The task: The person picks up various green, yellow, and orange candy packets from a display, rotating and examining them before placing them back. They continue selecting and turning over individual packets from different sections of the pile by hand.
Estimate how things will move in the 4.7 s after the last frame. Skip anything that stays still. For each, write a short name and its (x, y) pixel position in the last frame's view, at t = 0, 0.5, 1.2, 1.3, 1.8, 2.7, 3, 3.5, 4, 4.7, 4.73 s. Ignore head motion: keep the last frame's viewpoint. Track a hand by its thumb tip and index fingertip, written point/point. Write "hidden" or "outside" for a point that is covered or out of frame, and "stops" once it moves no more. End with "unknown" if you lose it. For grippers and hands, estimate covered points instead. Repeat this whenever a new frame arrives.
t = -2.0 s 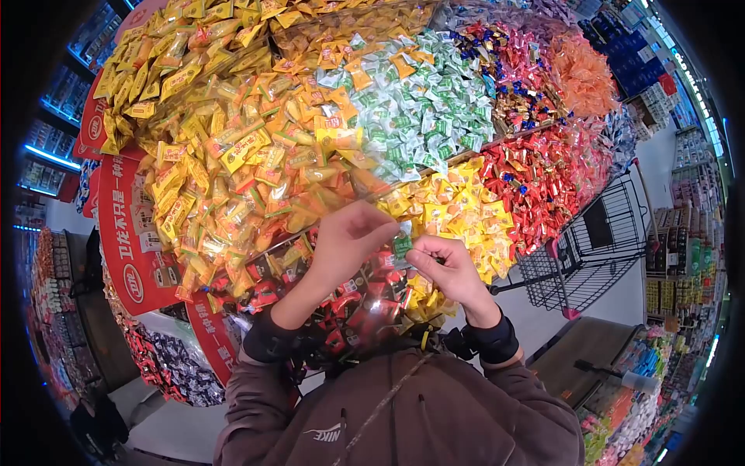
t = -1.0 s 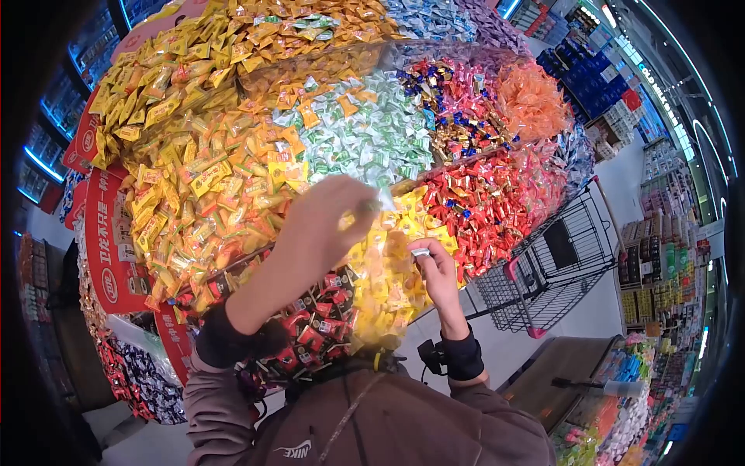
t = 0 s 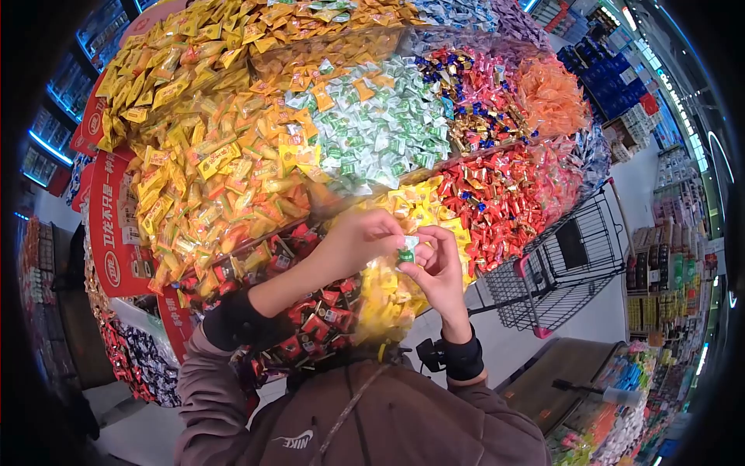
green and white candy packet: (407, 249) (401, 249) (376, 241) (371, 235) (360, 218) hidden hidden hidden hidden hidden hidden
orange candy packet: hidden hidden hidden hidden hidden hidden hidden (404, 76) (359, 241) (363, 231) (363, 231)
left hand: (400, 242)/(398, 240) (394, 234)/(388, 236) (368, 230)/(362, 232) (363, 228)/(356, 231) (348, 230)/(344, 228) (346, 229)/(346, 220) (347, 230)/(346, 221) (347, 228)/(347, 220) (350, 237)/(354, 230) (342, 231)/(340, 228) (342, 230)/(341, 228)
right hand: (401, 265)/(420, 232) (401, 262)/(405, 264) (378, 256)/(384, 246) (374, 249)/(385, 233) (366, 235)/(376, 220) (388, 113)/(391, 106) (380, 108)/(382, 95) (415, 85)/(418, 79) (376, 258)/(366, 249) (364, 235)/(363, 236) (364, 236)/(363, 238)

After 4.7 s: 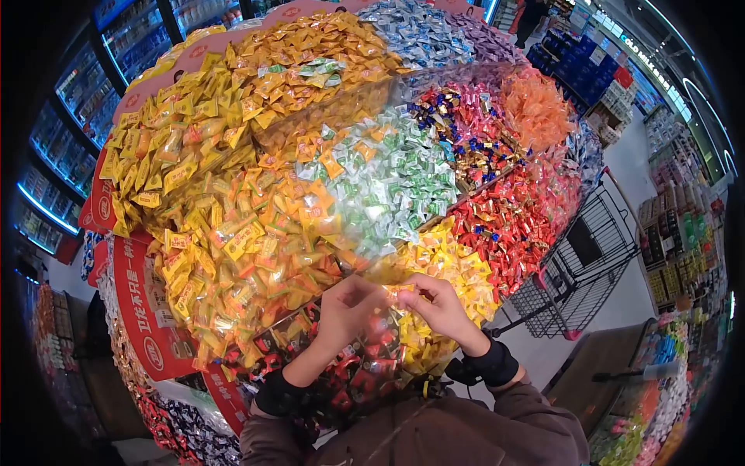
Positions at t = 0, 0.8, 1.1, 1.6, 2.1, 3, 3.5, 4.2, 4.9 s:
orange candy packet: (398, 291) (397, 294) (396, 292) (399, 292) (389, 271) hidden hidden hidden hidden
green and white candy packet: hidden hidden hidden hidden hidden hidden hidden (321, 49) (421, 209)
left hand: (379, 294)/(377, 292) (377, 292)/(377, 292) (387, 298)/(384, 289) (385, 298)/(384, 295) (372, 285)/(371, 279) (369, 284)/(370, 275) (370, 283)/(372, 275) (370, 283)/(372, 276) (373, 278)/(377, 269)
right hand: (401, 295)/(399, 297) (407, 288)/(401, 300) (408, 290)/(409, 289) (396, 304)/(397, 287) (391, 278)/(390, 268) (349, 33)/(350, 24) (328, 53)/(325, 47) (319, 51)/(312, 42) (408, 224)/(407, 205)

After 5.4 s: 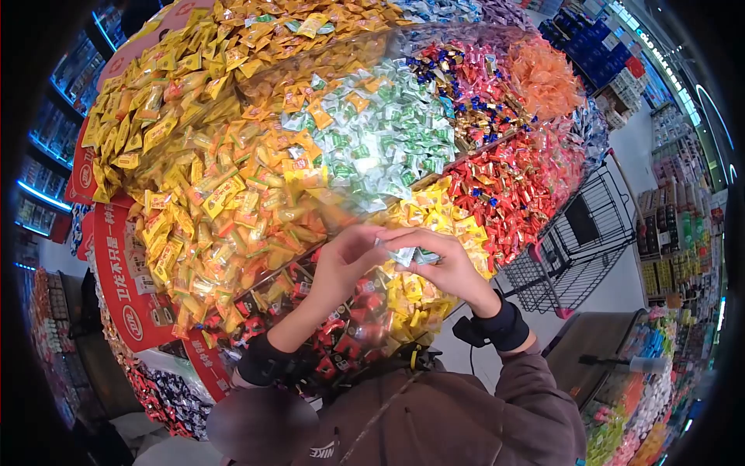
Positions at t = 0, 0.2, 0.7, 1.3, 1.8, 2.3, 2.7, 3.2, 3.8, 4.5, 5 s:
green and white candy packet: (402, 255) (399, 251) (388, 248) (384, 262) (375, 278) (376, 282) (385, 257) hidden hidden hidden hidden
green and white candy packet: (427, 256) (428, 258) (423, 254) (416, 265) (406, 280) (406, 284) (422, 252) (423, 109) (414, 142) hidden hidden
left hand: (382, 249)/(383, 231) (380, 256)/(379, 235) (373, 253)/(372, 245) (369, 256)/(369, 253) (370, 262)/(370, 261) (374, 267)/(372, 268) (369, 253)/(368, 252) (370, 253)/(372, 244) stops
right hand: (401, 267)/(390, 246) (409, 261)/(398, 240) (395, 255)/(395, 259) (392, 270)/(393, 280) (383, 289)/(382, 300) (383, 295)/(382, 306) (397, 258)/(399, 256) (417, 110)/(418, 99) (417, 153)/(399, 139) (395, 105)/(395, 97) (374, 90)/(371, 77)

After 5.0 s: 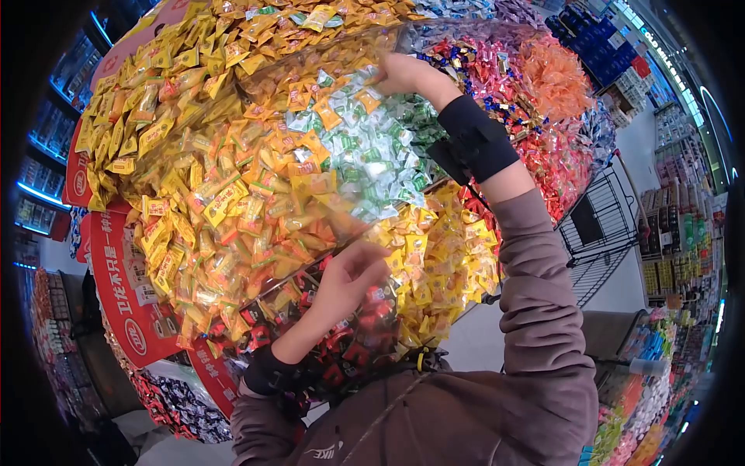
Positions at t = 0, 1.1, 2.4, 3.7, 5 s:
orange candy packet: hidden hidden (451, 260) (449, 270) (472, 260)
left hand: (383, 265)/(387, 254) (386, 267)/(388, 255) (390, 278)/(388, 280) (384, 273)/(388, 279) (387, 15)/(373, 2)
right hand: (385, 88)/(381, 74) (383, 75)/(382, 63) (424, 262)/(426, 270) (418, 265)/(420, 281) (450, 262)/(457, 258)

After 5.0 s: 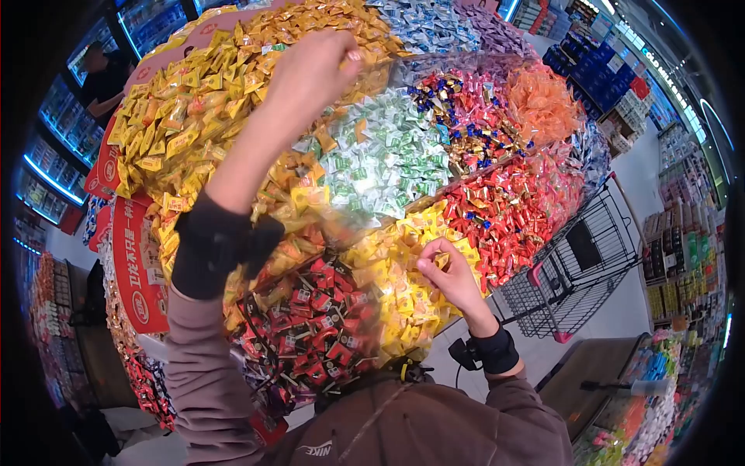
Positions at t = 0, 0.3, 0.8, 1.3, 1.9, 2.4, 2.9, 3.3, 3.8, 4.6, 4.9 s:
orange candy packet: (440, 261) (448, 235) (440, 231) (433, 233) (423, 257) (428, 267) (421, 268) stops
left hand: (358, 59)/(349, 48) (308, 33)/(301, 27) (311, 36)/(315, 33) (414, 144)/(419, 131) (403, 266)/(412, 262) (415, 268)/(408, 271) (405, 262)/(408, 264) (406, 263)/(407, 265) (403, 266)/(401, 269) (403, 261)/(402, 264) (399, 262)/(400, 264)
right hand: (420, 262)/(427, 260) (441, 251)/(440, 239) (442, 237)/(437, 230) (441, 232)/(435, 233) (430, 262)/(413, 264) (441, 267)/(435, 275) (438, 266)/(434, 279) (438, 268)/(434, 282) stops

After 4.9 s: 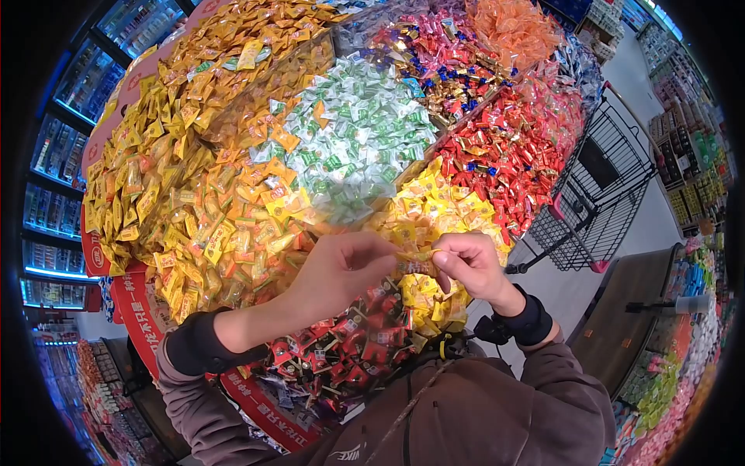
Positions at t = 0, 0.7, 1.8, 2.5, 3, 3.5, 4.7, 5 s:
left hand: (393, 262)/(397, 261) (391, 265)/(390, 266) (391, 264)/(384, 260) (390, 264)/(379, 258) (390, 264)/(382, 259) (390, 266)/(380, 258) (194, 33)/(186, 30) (247, 52)/(241, 45)

